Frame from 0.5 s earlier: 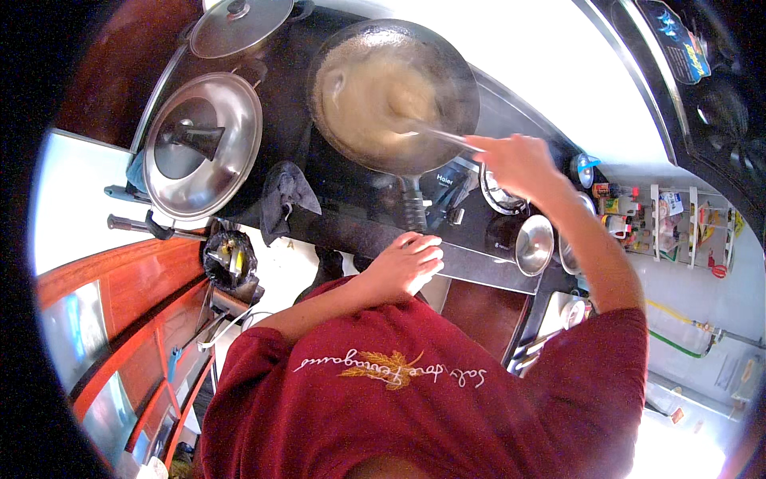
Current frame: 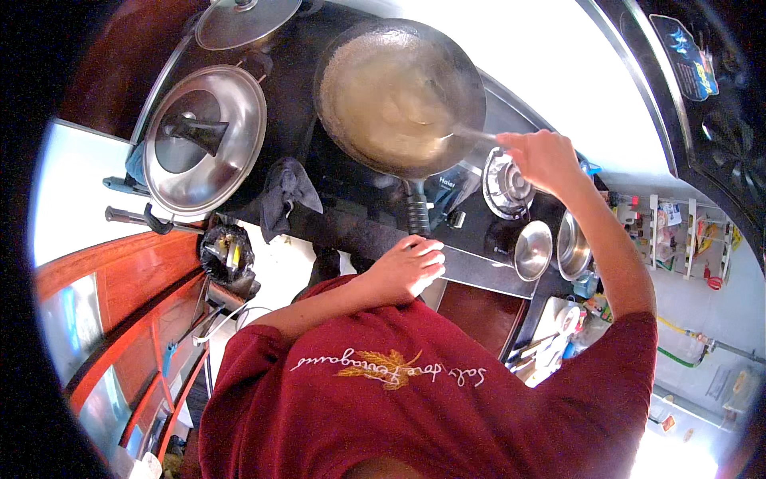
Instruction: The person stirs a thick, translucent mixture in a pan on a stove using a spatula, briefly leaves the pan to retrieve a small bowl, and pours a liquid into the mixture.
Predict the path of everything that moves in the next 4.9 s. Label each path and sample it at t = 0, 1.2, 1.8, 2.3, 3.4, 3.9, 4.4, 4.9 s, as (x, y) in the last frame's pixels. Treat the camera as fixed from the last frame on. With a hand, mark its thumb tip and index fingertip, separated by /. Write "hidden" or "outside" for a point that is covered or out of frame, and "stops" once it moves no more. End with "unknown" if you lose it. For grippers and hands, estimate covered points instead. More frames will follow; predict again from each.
long metal spatula: (464, 133) (436, 115) (428, 140) (440, 152) (439, 111) (476, 149) (450, 134) (443, 102)
right hand: (501, 149)/(490, 133) (484, 136)/(478, 121) (470, 163)/(460, 148) (481, 168)/(470, 150) (468, 137)/(463, 121) (523, 156)/(514, 143) (514, 156)/(508, 149) (480, 131)/(476, 122)

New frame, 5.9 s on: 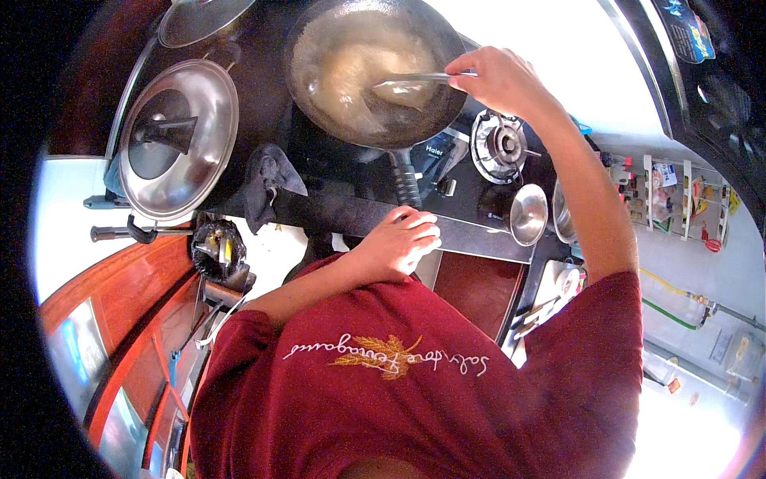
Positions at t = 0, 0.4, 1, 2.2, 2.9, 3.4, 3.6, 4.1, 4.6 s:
long metal spatula: (424, 79) (405, 89) (427, 78) (438, 55) (423, 33) (364, 35) (424, 15) (423, 66) (395, 108)
left hand: (421, 255)/(436, 243) (422, 255)/(436, 245) (426, 259)/(434, 246) (290, 236)/(289, 230) (268, 182)/(245, 171) (267, 182)/(244, 172) (266, 179)/(243, 171) (269, 177)/(246, 170) (272, 195)/(261, 162)
right hand: (464, 83)/(462, 76) (445, 100)/(446, 96) (464, 96)/(464, 84) (494, 53)/(499, 44) (478, 4)/outside outside outside (474, 64)/(491, 77) (440, 119)/(452, 119)

